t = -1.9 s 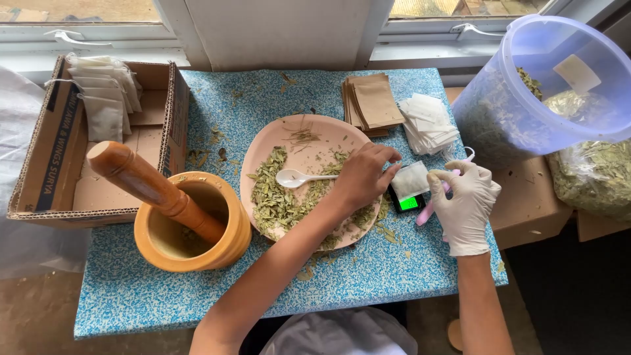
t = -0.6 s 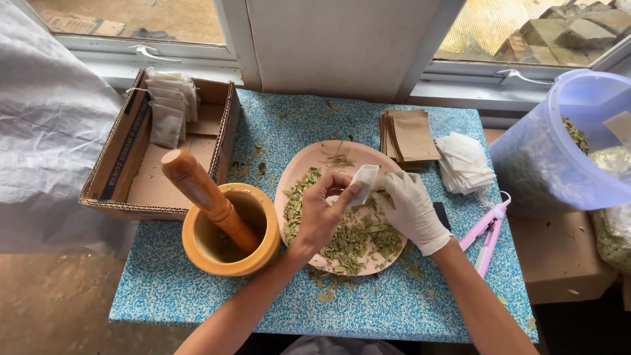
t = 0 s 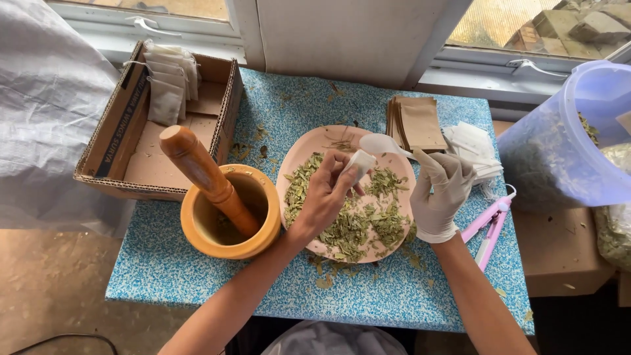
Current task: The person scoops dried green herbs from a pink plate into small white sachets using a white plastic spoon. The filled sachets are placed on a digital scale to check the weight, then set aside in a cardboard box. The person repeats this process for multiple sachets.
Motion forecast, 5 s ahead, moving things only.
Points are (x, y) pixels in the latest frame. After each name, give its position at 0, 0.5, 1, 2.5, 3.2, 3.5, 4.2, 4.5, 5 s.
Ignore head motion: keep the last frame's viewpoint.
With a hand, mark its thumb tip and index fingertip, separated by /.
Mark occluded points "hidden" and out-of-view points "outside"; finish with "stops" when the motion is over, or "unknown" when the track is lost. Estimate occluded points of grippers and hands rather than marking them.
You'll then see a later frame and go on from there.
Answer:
white plastic spoon: (393, 148) (400, 146) (391, 157) (385, 162) (382, 164) stops
small white sachet: (359, 167) (345, 164) (342, 166) (356, 160) (352, 161) (358, 165) (359, 168) (361, 168) (356, 166)
left hand: (356, 168)/(354, 169) (344, 163)/(343, 160) (345, 164)/(345, 162) (336, 157)/(345, 161) (332, 155)/(342, 159) (337, 158)/(345, 161) (344, 161)/(350, 165) (344, 162)/(350, 166) (339, 158)/(346, 164)
right hand: (435, 160)/(415, 149) (442, 154)/(423, 143) (429, 160)/(407, 153) (408, 161)/(395, 158) (407, 162)/(394, 158) (401, 163)/(388, 161) (394, 164)/(386, 163) stops

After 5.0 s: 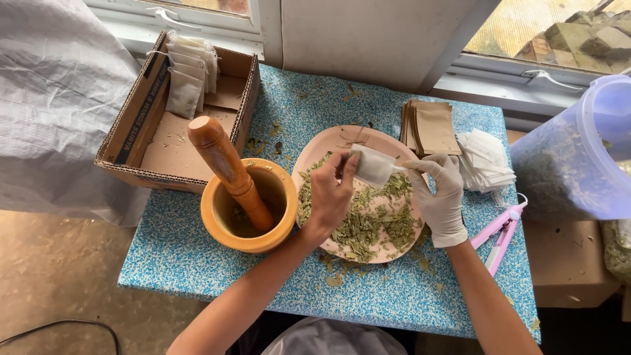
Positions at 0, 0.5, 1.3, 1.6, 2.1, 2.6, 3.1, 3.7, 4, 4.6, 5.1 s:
white plastic spoon: (397, 169) (394, 164) (397, 162) (397, 167) (398, 168) (397, 165) (391, 174) (363, 194) (372, 191) (391, 186) (365, 198)
small white sachet: (373, 166) (363, 159) (363, 156) (372, 163) (371, 165) (366, 161) (366, 152) (395, 166) (397, 166) (375, 180) (393, 184)
left hand: (357, 157)/(362, 164) (346, 148)/(356, 156) (345, 149)/(352, 155) (354, 158)/(358, 159) (355, 158)/(359, 160) (350, 155)/(356, 159) (349, 150)/(355, 149) (387, 187)/(387, 178) (381, 184)/(387, 183) (385, 183)/(383, 188) (395, 197)/(388, 192)
right hand: (411, 166)/(406, 163) (418, 165)/(411, 159) (421, 161)/(415, 157) (414, 167)/(409, 163) (414, 166)/(407, 164) (416, 164)/(409, 163) (406, 171)/(403, 168) (408, 177)/(411, 176) (400, 177)/(405, 178) (401, 184)/(401, 168) (414, 173)/(413, 173)

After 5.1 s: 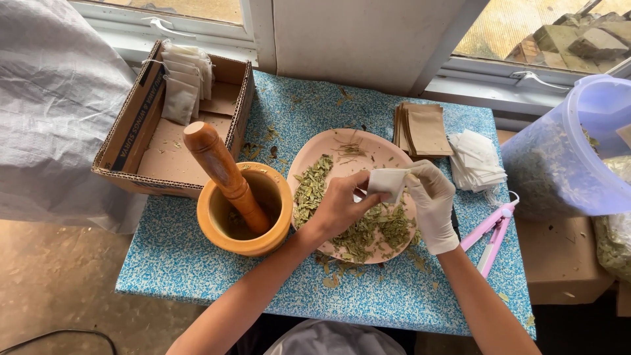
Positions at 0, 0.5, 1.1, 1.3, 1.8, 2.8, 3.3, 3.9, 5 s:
white plastic spoon: (359, 198) (386, 188) (392, 184) (392, 184) (392, 183) (395, 183) (373, 193) (366, 185) (366, 185)
small white sachet: (386, 184) (424, 175) (449, 204) (446, 205) (446, 205) (442, 207) (398, 227) (306, 92) (188, 98)
left hand: (389, 197)/(381, 192) (389, 188)/(382, 168) (392, 208)/(395, 186) (392, 207)/(394, 187) (390, 209)/(395, 190) (394, 210)/(401, 188) (398, 229)/(400, 225) (302, 114)/(307, 108) (184, 122)/(186, 122)
right hand: (407, 173)/(405, 173) (434, 171)/(444, 162) (461, 210)/(470, 199) (470, 208)/(480, 198) (469, 209)/(476, 202) (459, 211)/(470, 191) (407, 226)/(414, 197) (289, 109)/(308, 109) (191, 90)/(188, 80)

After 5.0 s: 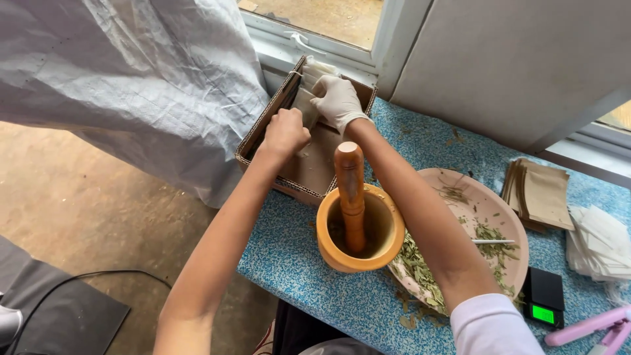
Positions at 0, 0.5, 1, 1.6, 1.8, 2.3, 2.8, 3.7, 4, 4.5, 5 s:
left hand: (298, 127)/(298, 126) (299, 125)/(300, 122) (304, 125)/(300, 119) (303, 121)/(300, 114) (304, 127)/(302, 118) (308, 125)/(304, 114) (311, 130)/(306, 113) (315, 112)/(309, 98) (326, 89)/(331, 75) (402, 204)/(392, 210) (561, 305)/(535, 300)
right hand: (312, 100)/(312, 91) (312, 99)/(326, 96) (321, 100)/(324, 88) (321, 93)/(318, 80) (319, 94)/(326, 89) (320, 101)/(316, 98) (320, 107)/(308, 107) (345, 83)/(328, 80) (388, 149)/(376, 147) (539, 238)/(534, 227) (584, 244)/(603, 221)

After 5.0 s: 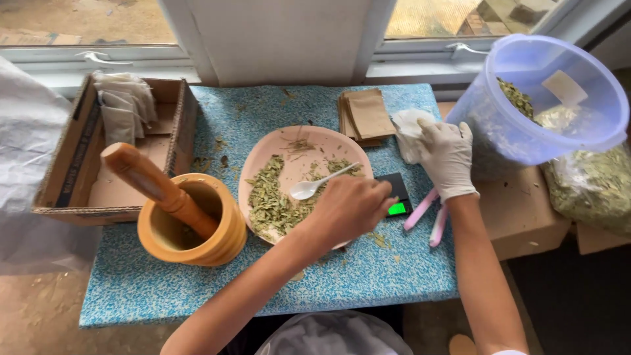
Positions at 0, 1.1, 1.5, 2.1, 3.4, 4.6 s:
white plastic spoon: (321, 181) (321, 179) (318, 185) (348, 153) (342, 147) (331, 169)
small white sachet: (410, 125) (303, 180) (296, 173) (297, 183) (324, 191) (329, 194)
left hand: (389, 200)/(375, 206) (297, 177)/(298, 182) (294, 177)/(289, 178) (297, 187)/(290, 191) (324, 197)/(318, 192) (326, 202)/(316, 196)
right hand: (417, 142)/(419, 117) (320, 181)/(319, 162) (326, 187)/(322, 178) (360, 160)/(352, 154) (354, 150)/(346, 147) (342, 173)/(337, 168)

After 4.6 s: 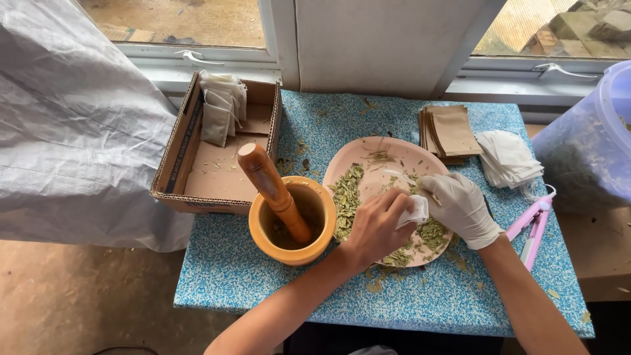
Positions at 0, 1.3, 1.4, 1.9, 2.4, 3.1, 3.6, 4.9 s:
white plastic spoon: (414, 184) (419, 169) (415, 169) (432, 167) (427, 169) (432, 171) (438, 169) (403, 180)
small white sachet: (415, 210) (420, 204) (417, 200) (407, 199) (406, 205) (415, 213) (409, 210) (393, 211)
left hand: (416, 219)/(410, 211) (412, 202)/(416, 181) (410, 200)/(415, 186) (414, 201)/(402, 202) (415, 206)/(407, 204) (432, 226)/(418, 189) (424, 218)/(420, 193) (414, 212)/(403, 193)
right hand: (425, 189)/(421, 183) (434, 201)/(415, 173) (423, 193)/(416, 179) (435, 201)/(426, 188) (422, 199)/(419, 195) (432, 201)/(425, 199) (447, 203)/(430, 200) (406, 180)/(401, 174)

